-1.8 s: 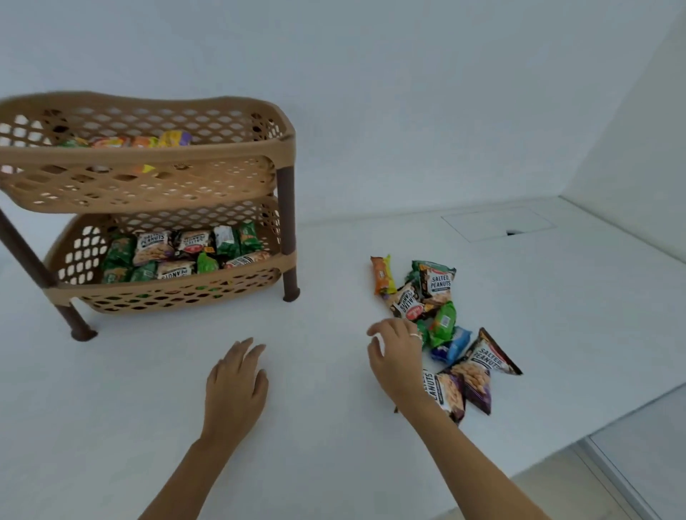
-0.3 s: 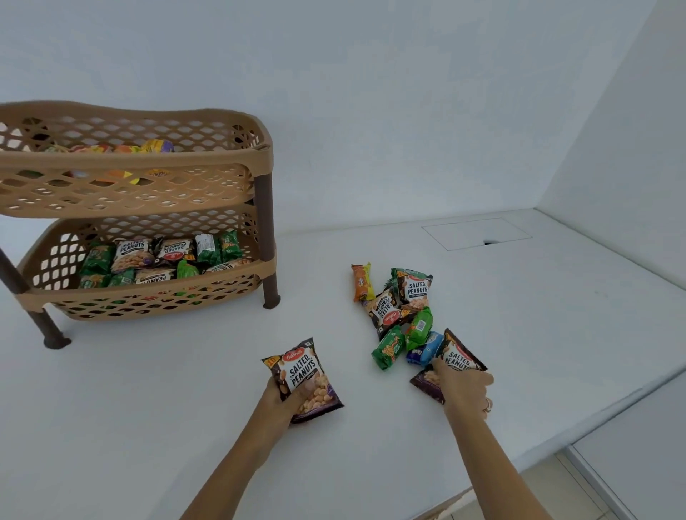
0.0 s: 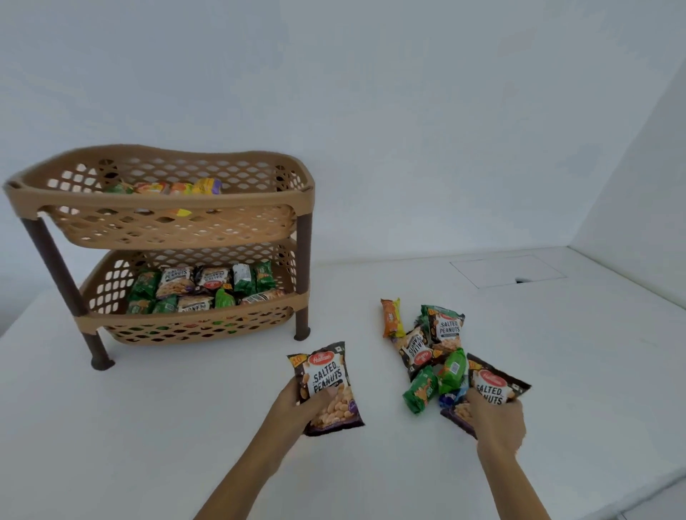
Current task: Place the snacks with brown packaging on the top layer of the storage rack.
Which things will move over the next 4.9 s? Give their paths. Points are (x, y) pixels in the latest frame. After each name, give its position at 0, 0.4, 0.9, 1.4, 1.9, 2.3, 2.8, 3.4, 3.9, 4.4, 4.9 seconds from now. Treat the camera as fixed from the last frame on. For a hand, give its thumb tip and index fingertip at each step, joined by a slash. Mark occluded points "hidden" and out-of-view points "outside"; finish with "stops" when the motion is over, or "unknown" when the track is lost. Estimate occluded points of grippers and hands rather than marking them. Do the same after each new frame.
brown salted peanuts packet: (327, 389) (257, 237) (142, 163) (153, 181) (136, 149) (116, 138) (123, 210) hidden hidden hidden hidden
brown salted peanuts packet: (487, 393) (393, 248) (252, 157) (240, 197) stops
brown salted peanuts packet: (416, 350) (416, 350) (416, 350) (416, 350) (416, 350) (416, 350) (416, 350) (416, 350) (416, 350) (411, 342) (340, 285)
left hand: (333, 385)/(329, 369) (255, 223)/(250, 212) (151, 164)/(147, 172) (158, 178)/(155, 181) (139, 148)/(133, 151) (67, 123)/(77, 153) (30, 161)/(46, 165) (91, 200)/(108, 189) (264, 389)/(272, 371) (270, 410)/(270, 389) (326, 294)/(315, 290)
right hand: (467, 382)/(490, 393) (407, 206)/(407, 232) (242, 138)/(277, 144) (241, 189)/(255, 195) (170, 118)/(187, 153) (137, 147)/(142, 148) (141, 205)/(148, 207) (163, 146)/(153, 144) (346, 328)/(341, 314) (408, 354)/(428, 336) (342, 307)/(353, 282)

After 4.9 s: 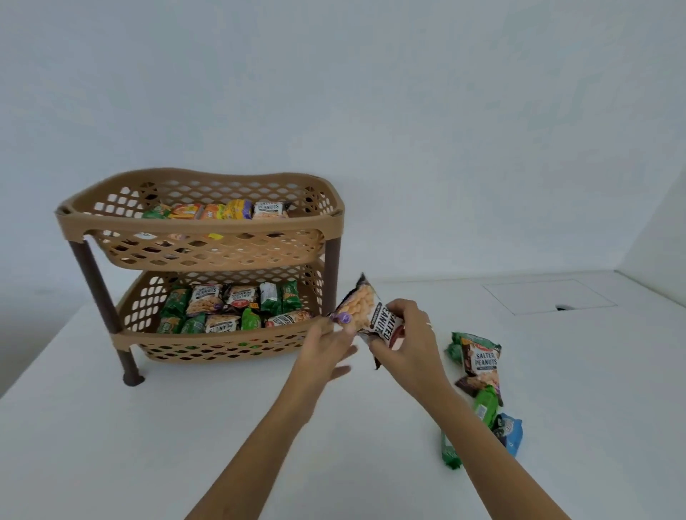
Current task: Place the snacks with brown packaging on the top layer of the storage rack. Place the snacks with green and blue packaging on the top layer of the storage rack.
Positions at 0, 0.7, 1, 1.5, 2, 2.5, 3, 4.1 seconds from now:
brown salted peanuts packet: (370, 315) (243, 169) (231, 215) (215, 230) (206, 219) stops
dark green snack packet: (451, 451) (451, 451) (451, 451) (451, 451) (451, 451) (451, 451) (451, 451) (319, 415)
light green snack packet: (486, 406) (486, 406) (486, 406) (486, 406) (486, 406) (486, 406) (474, 408) (381, 408)
left hand: (356, 326)/(343, 319) (164, 175)/(156, 178) (121, 195)/(135, 224) (124, 198)/(137, 223) (164, 243)/(167, 220) (294, 417)/(297, 396) (302, 436)/(293, 428) (331, 400)/(324, 405)
right hand: (372, 339)/(384, 312) (242, 161)/(269, 172) (225, 212)/(250, 209) (223, 228)/(250, 238) (250, 171)/(251, 170) (406, 353)/(406, 339) (421, 435)/(449, 415) (372, 401)/(365, 399)

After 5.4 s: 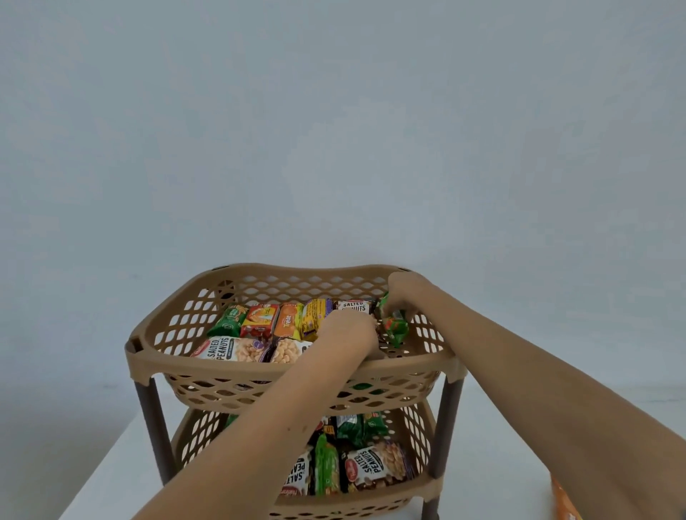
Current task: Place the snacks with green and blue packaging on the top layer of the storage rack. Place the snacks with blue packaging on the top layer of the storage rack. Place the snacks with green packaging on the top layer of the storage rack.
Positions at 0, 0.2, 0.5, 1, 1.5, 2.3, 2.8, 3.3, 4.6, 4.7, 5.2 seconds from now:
blue snack packet: outside outside outside outside outside (538, 325) (401, 361) (392, 379) stops
dark green snack packet: outside outside outside outside outside hidden hidden hidden (599, 371) (582, 331) (420, 333)
left hand: (381, 351)/(358, 338) (375, 350)/(353, 335) (359, 329)/(337, 326) (334, 407)/(323, 367) (326, 422)/(322, 363) (318, 407)/(315, 357) (321, 399)/(318, 355) (346, 391)/(342, 358) (403, 390)/(403, 345) (391, 386)/(395, 345) (357, 386)/(361, 349)
right hand: (384, 316)/(395, 307) (392, 311)/(401, 312) (417, 276)/(410, 277) (526, 487)/(519, 472) outside (523, 296)/(542, 288) (389, 349)/(401, 343) (426, 294)/(432, 296) (585, 365)/(599, 354) (558, 312)/(571, 304) (404, 335)/(412, 322)

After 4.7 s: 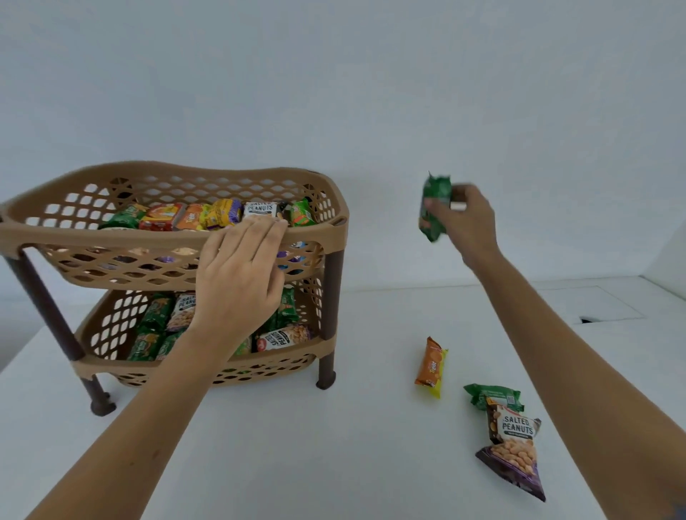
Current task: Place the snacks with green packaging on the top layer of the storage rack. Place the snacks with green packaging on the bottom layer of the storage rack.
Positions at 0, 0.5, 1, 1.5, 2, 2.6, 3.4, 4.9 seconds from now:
dark green snack packet: (435, 207) (310, 219) (309, 236) hidden hidden hidden hidden hidden
dark green snack packet: (494, 397) (494, 397) (494, 397) (494, 397) (480, 390) (422, 337) (274, 288) (298, 308)
left hand: (266, 249)/(272, 216) (238, 252)/(243, 222) (241, 260)/(245, 222) (288, 439)/(302, 424) (283, 444)/(286, 423) (265, 404)/(277, 383) (214, 398)/(212, 349) outside
right hand: (423, 195)/(436, 190) (299, 223)/(308, 212) (310, 197)/(318, 201) (460, 341)/(459, 339) (465, 379)/(469, 371) (413, 345)/(425, 345) (282, 282)/(289, 280) outside/(248, 497)

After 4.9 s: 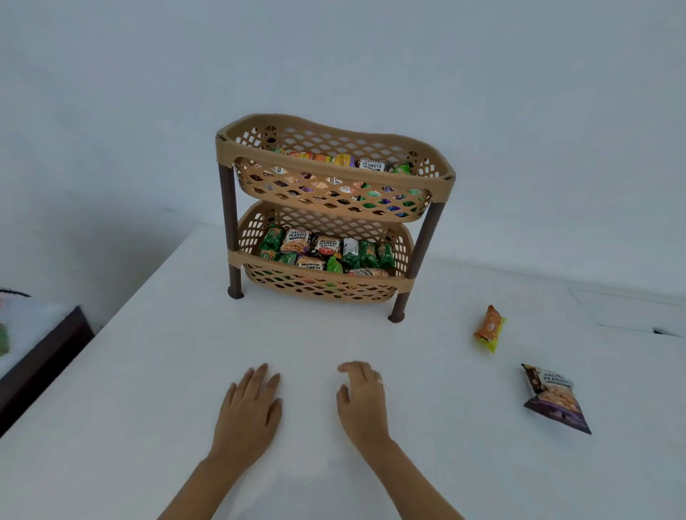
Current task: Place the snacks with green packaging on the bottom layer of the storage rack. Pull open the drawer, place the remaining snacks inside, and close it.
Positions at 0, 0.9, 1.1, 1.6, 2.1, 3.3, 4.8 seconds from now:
orange and yellow snack packet: (490, 327) (490, 327) (490, 327) (490, 327) (490, 327) (490, 327) (484, 352)
left hand: (279, 396)/(275, 377) outside outside outside outside outside/(284, 519) (468, 365)/(470, 333)
right hand: (349, 389)/(339, 369) outside outside outside outside outside (542, 404)/(566, 403)

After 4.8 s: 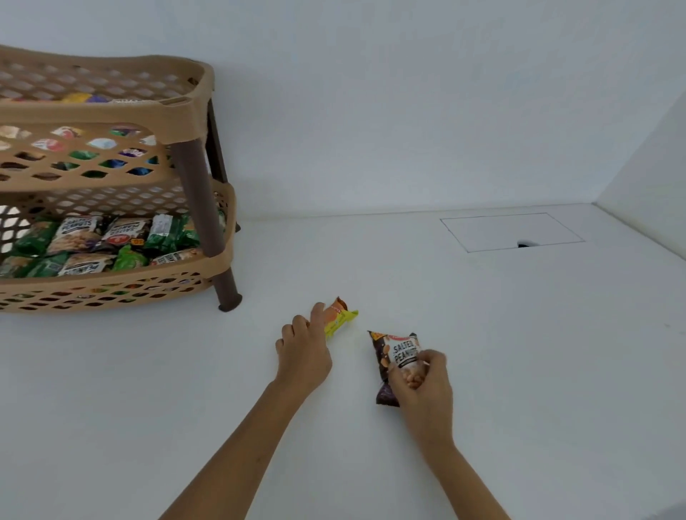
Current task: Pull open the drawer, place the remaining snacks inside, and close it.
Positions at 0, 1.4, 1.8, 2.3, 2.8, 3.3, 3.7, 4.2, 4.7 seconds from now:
brown salted peanuts packet: (400, 366) outside outside outside outside outside hidden hidden hidden
orange and yellow snack packet: (333, 319) outside outside outside outside outside hidden hidden hidden
left hand: (315, 342)/(315, 302) outside outside outside unknown
right hand: (391, 367)/(414, 359) outside outside outside unknown

